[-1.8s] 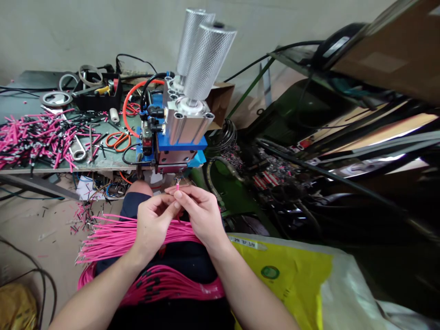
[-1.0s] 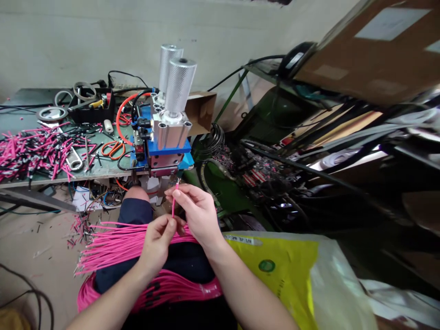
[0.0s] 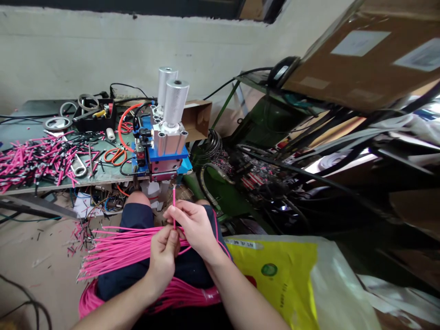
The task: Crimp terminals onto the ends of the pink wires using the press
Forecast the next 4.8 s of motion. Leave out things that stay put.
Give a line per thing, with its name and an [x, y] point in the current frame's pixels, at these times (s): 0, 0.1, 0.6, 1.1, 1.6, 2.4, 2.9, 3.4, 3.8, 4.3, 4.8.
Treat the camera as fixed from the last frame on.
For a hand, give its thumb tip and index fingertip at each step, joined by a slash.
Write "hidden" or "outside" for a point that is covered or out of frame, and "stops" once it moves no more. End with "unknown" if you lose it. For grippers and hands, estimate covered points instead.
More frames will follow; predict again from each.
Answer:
pink wire: [174, 218] [173, 216] [172, 216] [173, 215] [173, 215] [171, 213] [174, 198] [176, 196] [176, 196] [177, 196] [176, 204]
left hand: [174, 228]/[177, 243] [172, 226]/[176, 240] [172, 226]/[178, 238] [173, 226]/[177, 241] [173, 224]/[180, 237] [173, 223]/[179, 236] [177, 208]/[181, 216] [180, 208]/[185, 216] [180, 206]/[185, 216] [179, 206]/[183, 219] [179, 215]/[182, 231]
right hand: [168, 204]/[165, 215] [169, 202]/[165, 213] [167, 201]/[165, 210] [170, 198]/[165, 206] [171, 196]/[164, 205] [169, 194]/[163, 203] [169, 174]/[166, 184] [169, 174]/[167, 183] [169, 173]/[166, 183] [168, 173]/[167, 184] [167, 182]/[164, 192]

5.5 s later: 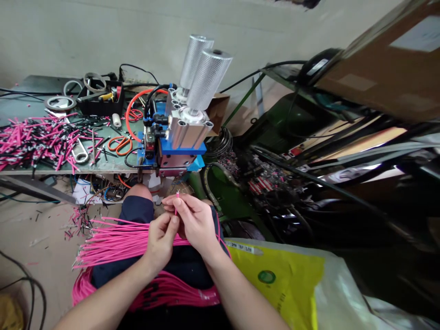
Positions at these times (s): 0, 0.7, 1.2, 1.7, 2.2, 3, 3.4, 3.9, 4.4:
pink wire: [176, 211] [176, 204] [179, 214] [180, 216] [177, 211] [207, 228] [251, 238] [217, 224] [211, 222]
left hand: [179, 216]/[176, 232] [176, 214]/[177, 217] [179, 217]/[177, 225] [180, 220]/[179, 228] [176, 215]/[176, 222] [157, 198]/[156, 202] [196, 212]/[196, 215] [192, 198]/[188, 192] [180, 201]/[178, 189]
right hand: [174, 198]/[164, 201] [173, 203]/[164, 205] [185, 205]/[186, 202] [186, 205]/[185, 211] [181, 217]/[181, 204] [226, 199]/[233, 198] [315, 186]/[283, 181] [185, 235]/[190, 254] [183, 227]/[179, 223]

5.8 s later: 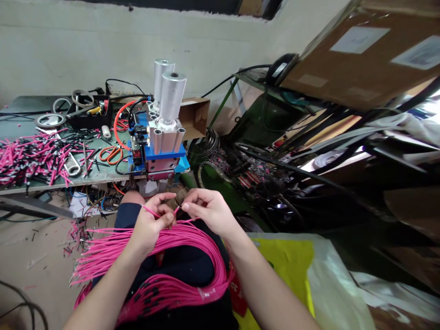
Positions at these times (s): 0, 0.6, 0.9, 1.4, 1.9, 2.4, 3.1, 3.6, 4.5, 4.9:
pink wire: [186, 221] [178, 220] [176, 214] [171, 208] [167, 198] [170, 186] [172, 185] [172, 184] [172, 184] [171, 192]
left hand: [178, 213]/[174, 197] [175, 210]/[170, 205] [177, 212]/[174, 210] [175, 209]/[171, 207] [171, 200]/[165, 201] [174, 192]/[171, 184] [178, 190]/[174, 181] [178, 189]/[173, 180] [179, 189]/[175, 180] [180, 202]/[177, 196]
right hand: [179, 205]/[185, 207] [175, 204]/[177, 207] [179, 201]/[179, 209] [184, 188]/[183, 202] [166, 192]/[169, 200] [167, 175]/[166, 185] [167, 171]/[167, 183] [167, 171]/[166, 182] [167, 172]/[167, 183] [168, 189]/[167, 196]

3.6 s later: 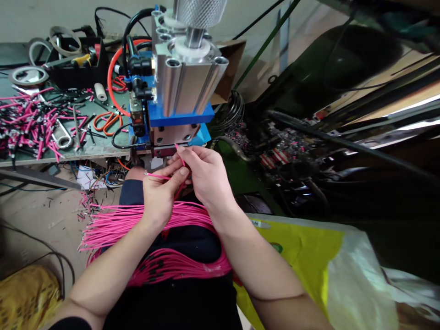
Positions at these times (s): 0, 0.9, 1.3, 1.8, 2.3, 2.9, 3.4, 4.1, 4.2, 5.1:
pink wire: [182, 162] [182, 163] [180, 172] [179, 162] [182, 160] [181, 159] [181, 172] [185, 219] [187, 223] [228, 201]
left hand: [190, 169]/[183, 156] [191, 169]/[185, 157] [191, 186]/[187, 177] [191, 176]/[188, 164] [195, 169]/[188, 156] [193, 169]/[188, 157] [193, 186]/[188, 175] [182, 201]/[177, 200] [180, 207]/[174, 205] [182, 217]/[194, 204]
right hand: [176, 144]/[174, 159] [176, 146]/[175, 160] [177, 169]/[174, 177] [177, 158]/[173, 168] [178, 147]/[174, 159] [178, 147]/[174, 160] [180, 169]/[175, 176] [165, 231]/[164, 198] [165, 232]/[166, 211] [228, 186]/[229, 190]

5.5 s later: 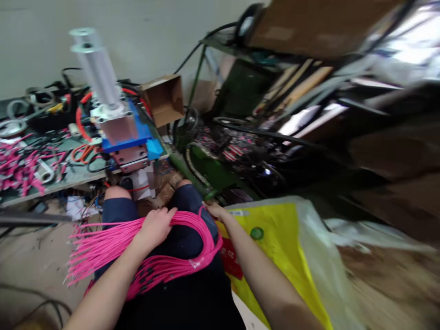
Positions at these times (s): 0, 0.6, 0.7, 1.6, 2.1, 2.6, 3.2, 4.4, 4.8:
pink wire: hidden hidden hidden [119, 231] [116, 230] [120, 233] [132, 227] [134, 215] [145, 244]
left hand: [169, 227]/[176, 209] [139, 227]/[143, 219] [126, 234]/[133, 224] [103, 236]/[114, 230] [97, 237]/[98, 229] [114, 215]/[109, 213] [132, 216]/[139, 212] [135, 209]/[139, 203] [140, 209]/[141, 205]

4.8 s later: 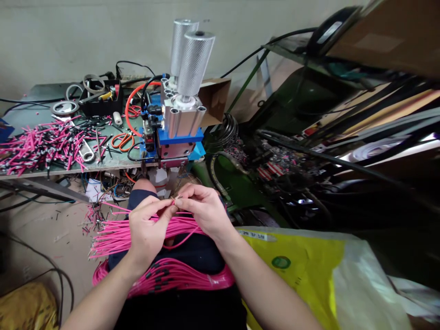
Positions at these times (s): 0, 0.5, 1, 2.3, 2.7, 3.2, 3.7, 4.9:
pink wire: [180, 243] [180, 243] [182, 244] [174, 224] [174, 220] [180, 199] [181, 197] [181, 201]
left hand: [175, 205]/[177, 202] [175, 203]/[177, 198] [175, 203]/[179, 197] [179, 186]/[176, 188] [180, 178]/[176, 181] [185, 172]/[180, 168] [185, 171]/[180, 168] [188, 170]/[183, 167]
right hand: [175, 202]/[182, 202] [174, 199]/[180, 199] [174, 194]/[179, 198] [177, 179]/[183, 180] [177, 172]/[177, 173] [177, 161]/[175, 165] [178, 161]/[176, 165] [180, 160]/[180, 164]

